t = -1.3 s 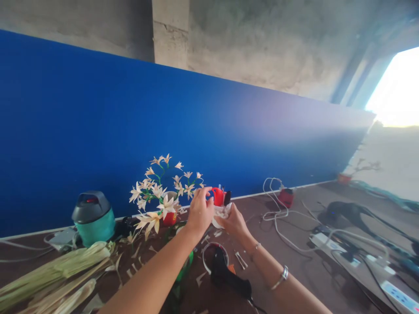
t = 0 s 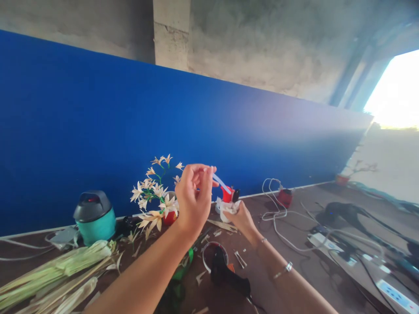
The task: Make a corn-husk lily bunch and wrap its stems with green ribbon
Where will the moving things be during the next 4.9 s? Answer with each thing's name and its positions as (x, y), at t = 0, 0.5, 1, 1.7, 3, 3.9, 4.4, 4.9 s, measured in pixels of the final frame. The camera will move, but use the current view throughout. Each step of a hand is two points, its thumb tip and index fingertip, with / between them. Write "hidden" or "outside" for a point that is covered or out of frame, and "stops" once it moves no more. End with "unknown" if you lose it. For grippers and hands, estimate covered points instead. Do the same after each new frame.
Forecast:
white tub with red and black items: (227, 208) (226, 202) (226, 198) (222, 204) stops
translucent glue stick: (219, 181) (200, 250) (193, 253) outside outside (137, 302) (169, 286) (188, 276)
black hot glue gun: (226, 276) (226, 276) (226, 276) (213, 265) (160, 274) (136, 278) (132, 276) (142, 274)
left hand: (209, 171)/(209, 171) (193, 244)/(193, 247) (183, 234)/(182, 239) (160, 277)/(162, 285) (158, 297)/(165, 277) (150, 287)/(152, 275) (140, 279)/(145, 270) (144, 282)/(151, 279)

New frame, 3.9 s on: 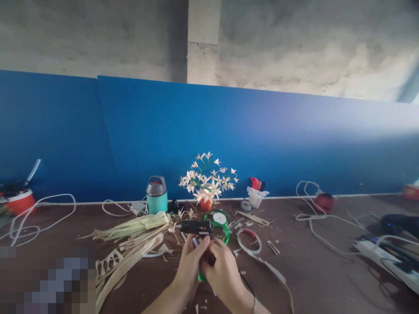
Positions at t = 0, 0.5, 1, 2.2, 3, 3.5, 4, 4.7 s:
translucent glue stick: (198, 249) (224, 236) (235, 236) (231, 236) (233, 239) hidden hidden (243, 249)
black hot glue gun: (198, 231) (199, 227) (205, 228) (209, 229) (212, 231) (211, 230) (216, 233) (209, 228)
left hand: (209, 238)/(206, 234) (201, 232)/(202, 230) (203, 236)/(206, 236) (207, 239)/(206, 236) (209, 240)/(209, 240) (209, 240)/(208, 237) (215, 245)/(214, 244) (207, 237)/(207, 236)
right hand: (206, 258)/(200, 255) (233, 241)/(221, 238) (232, 234)/(226, 230) (226, 237)/(225, 241) (228, 239)/(228, 246) (225, 232)/(224, 247) (225, 236)/(225, 233) (240, 221)/(232, 220)

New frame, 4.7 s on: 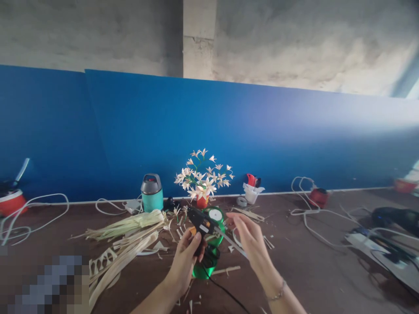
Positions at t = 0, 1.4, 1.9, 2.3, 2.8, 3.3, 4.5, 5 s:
translucent glue stick: (237, 245) (237, 231) (235, 233) (235, 231) (234, 231) (257, 235) (227, 274) (224, 267)
black hot glue gun: (202, 225) (196, 226) (197, 224) (197, 224) (198, 223) (216, 220) (242, 239) (242, 239)
left hand: (201, 234)/(202, 233) (194, 232)/(199, 234) (197, 233)/(197, 233) (197, 232)/(198, 231) (198, 233)/(199, 230) (203, 237)/(211, 235) (170, 236)/(170, 234) (169, 244)/(171, 243)
right hand: (234, 217)/(227, 217) (227, 230)/(228, 230) (222, 227)/(224, 233) (223, 226)/(224, 230) (220, 227)/(221, 226) (216, 227)/(210, 229) (250, 250)/(250, 243) (253, 253)/(249, 246)

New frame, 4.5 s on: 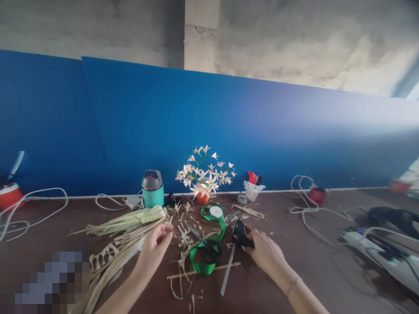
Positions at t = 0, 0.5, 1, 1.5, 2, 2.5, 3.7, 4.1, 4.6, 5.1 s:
translucent glue stick: (228, 270) (223, 262) (225, 255) stops
black-handled scissors: (205, 246) (205, 246) (205, 246) (205, 246) (205, 246) (205, 246) (197, 248) (202, 246) (207, 235) (202, 243)
left hand: (172, 233)/(172, 231) (171, 240)/(173, 239) (178, 259)/(178, 263) (171, 247)/(173, 251) (181, 234)/(182, 240) (173, 229)/(174, 232) (173, 262)/(177, 262) (167, 254)/(173, 254) (133, 230)/(128, 238) (165, 234)/(161, 240)
right hand: (250, 247)/(250, 240) (253, 249)/(250, 243) (226, 232)/(224, 237) (191, 236)/(187, 238) (193, 232)/(190, 233) (215, 234)/(211, 238) (206, 256)/(195, 244) (206, 254)/(197, 243) (200, 237)/(201, 236) (196, 246)/(197, 246)

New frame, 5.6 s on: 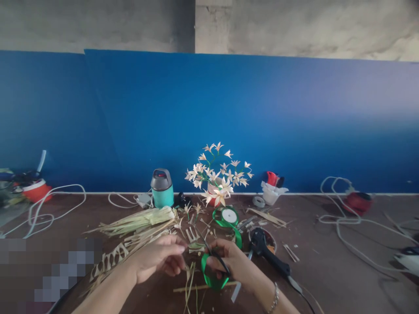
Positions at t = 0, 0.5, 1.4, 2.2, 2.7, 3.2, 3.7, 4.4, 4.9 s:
black-handled scissors: (212, 254) (213, 254) (209, 255) (206, 251) (208, 256) (208, 251) (223, 240) (224, 236) (213, 260)
small corn-husk strip: (185, 253) (200, 249) (200, 248) (203, 245) (199, 249) (200, 247) (201, 243) (208, 247) (206, 253)
left hand: (187, 249)/(184, 249) (202, 240)/(201, 246) (201, 243)/(202, 255) (200, 243)/(201, 252) (199, 245)/(201, 257) (200, 240)/(200, 249) (198, 238)/(198, 249) (205, 260)/(204, 270) (203, 249)/(201, 259)
right hand: (205, 262)/(207, 256) (207, 263)/(207, 256) (201, 271)/(206, 269) (217, 266)/(208, 266) (206, 269)/(206, 270) (216, 265)/(207, 261) (215, 246)/(215, 239) (215, 239)/(218, 233) (210, 263)/(205, 257)

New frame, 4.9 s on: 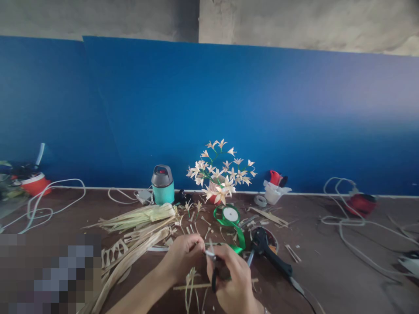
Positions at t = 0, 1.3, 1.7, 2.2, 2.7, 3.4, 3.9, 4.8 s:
black-handled scissors: (214, 260) (212, 256) (211, 256) (209, 257) (209, 259) (216, 251) (226, 238) (217, 251)
small corn-husk strip: (208, 252) (201, 240) (201, 241) (201, 243) (201, 245) (207, 245) (207, 245) (198, 246)
left hand: (204, 248)/(201, 258) (198, 239)/(199, 248) (199, 239)/(197, 249) (197, 242)/(197, 251) (197, 243)/(200, 251) (202, 253)/(210, 265) (199, 241)/(201, 253) (192, 228)/(190, 233)
right hand: (211, 262)/(207, 257) (200, 268)/(204, 260) (202, 265)/(204, 264) (207, 265)/(204, 268) (209, 268)/(203, 270) (203, 249)/(205, 251) (216, 233)/(222, 248) (208, 252)/(210, 260)

